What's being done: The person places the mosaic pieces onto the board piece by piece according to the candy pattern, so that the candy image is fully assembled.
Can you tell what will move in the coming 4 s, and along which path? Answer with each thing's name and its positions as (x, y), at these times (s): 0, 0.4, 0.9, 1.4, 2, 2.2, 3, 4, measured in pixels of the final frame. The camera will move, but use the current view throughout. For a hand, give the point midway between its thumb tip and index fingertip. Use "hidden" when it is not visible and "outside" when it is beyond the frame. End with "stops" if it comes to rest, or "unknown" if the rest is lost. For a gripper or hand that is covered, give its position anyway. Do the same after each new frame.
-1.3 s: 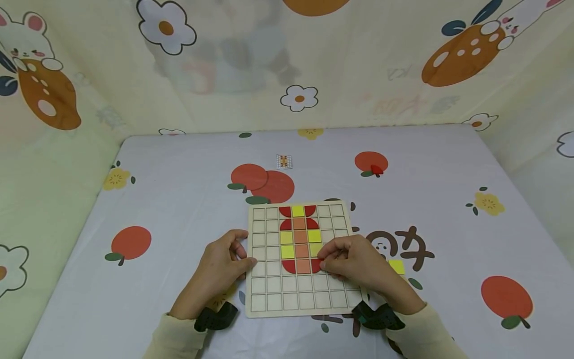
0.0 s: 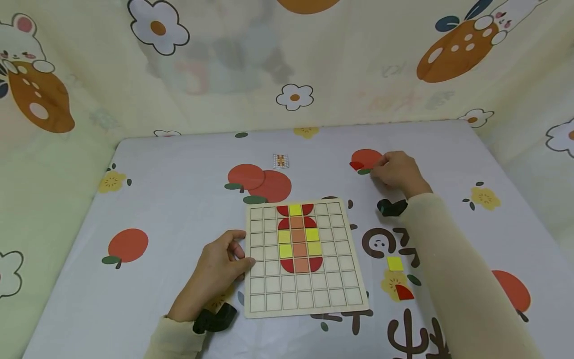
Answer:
red quarter-circle mosaic piece: (357, 166) (356, 164) (360, 180) (376, 199) (369, 212) (368, 214) (358, 214) (357, 216)
right hand: (380, 170) (361, 168) (368, 183) (372, 189) (373, 203) (370, 205) (363, 214) (360, 214)

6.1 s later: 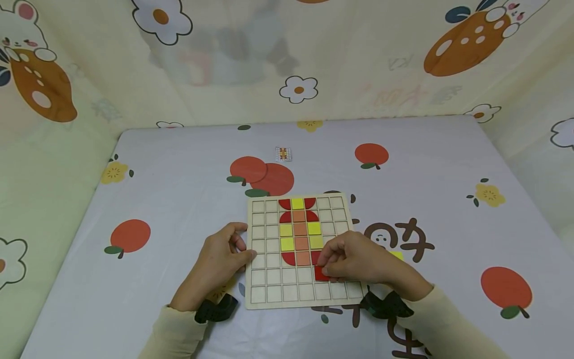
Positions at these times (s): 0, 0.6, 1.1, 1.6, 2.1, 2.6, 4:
red quarter-circle mosaic piece: (404, 288) (404, 288) (404, 288) (404, 288) (401, 285) (395, 288) (366, 276)
right hand: (330, 268) (329, 268) (338, 260) (397, 267) (403, 284) (398, 286) (375, 271)

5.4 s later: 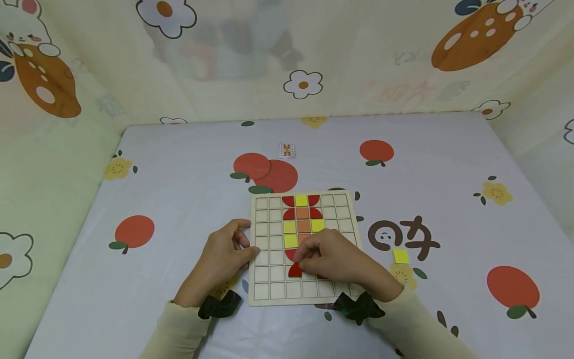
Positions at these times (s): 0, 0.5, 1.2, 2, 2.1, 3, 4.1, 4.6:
yellow square mosaic piece: (401, 256) (401, 256) (401, 256) (401, 256) (401, 256) (401, 256) (393, 258) (374, 253)
right hand: (307, 262) (306, 265) (306, 267) (323, 265) (316, 270) (342, 255) (400, 258) (387, 253)

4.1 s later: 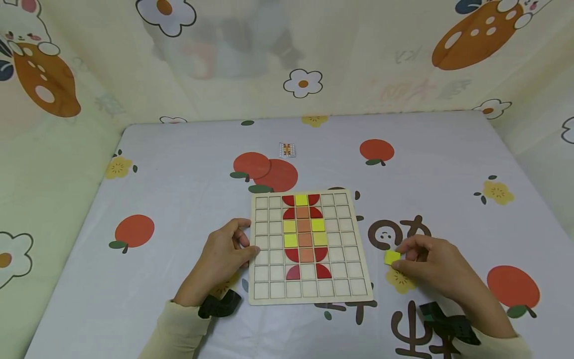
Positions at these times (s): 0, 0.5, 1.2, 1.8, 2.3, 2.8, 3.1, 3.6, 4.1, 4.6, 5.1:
yellow square mosaic piece: (393, 257) (374, 253) (368, 243) (364, 241) (355, 240) (354, 242) (354, 241) (355, 240) (351, 241) (341, 240) (341, 244)
right hand: (400, 257) (387, 252) (380, 239) (374, 232) (361, 238) (359, 242) (359, 241) (362, 238) (358, 237) (349, 240) (351, 243)

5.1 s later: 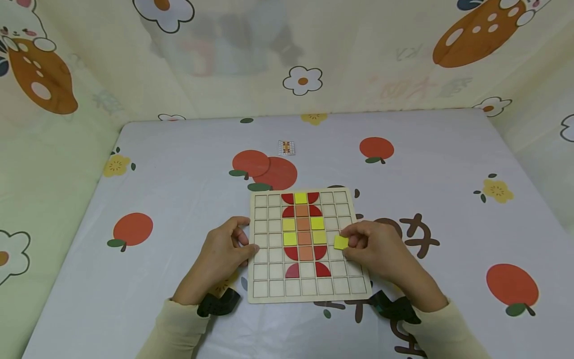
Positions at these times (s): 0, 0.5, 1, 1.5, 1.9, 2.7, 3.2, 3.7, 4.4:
yellow square mosaic piece: (341, 242) (341, 244) (340, 242) (325, 254) (314, 262) (308, 268) stops
right hand: (350, 242) (348, 245) (347, 244) (335, 255) (324, 263) (320, 270) (320, 269) stops

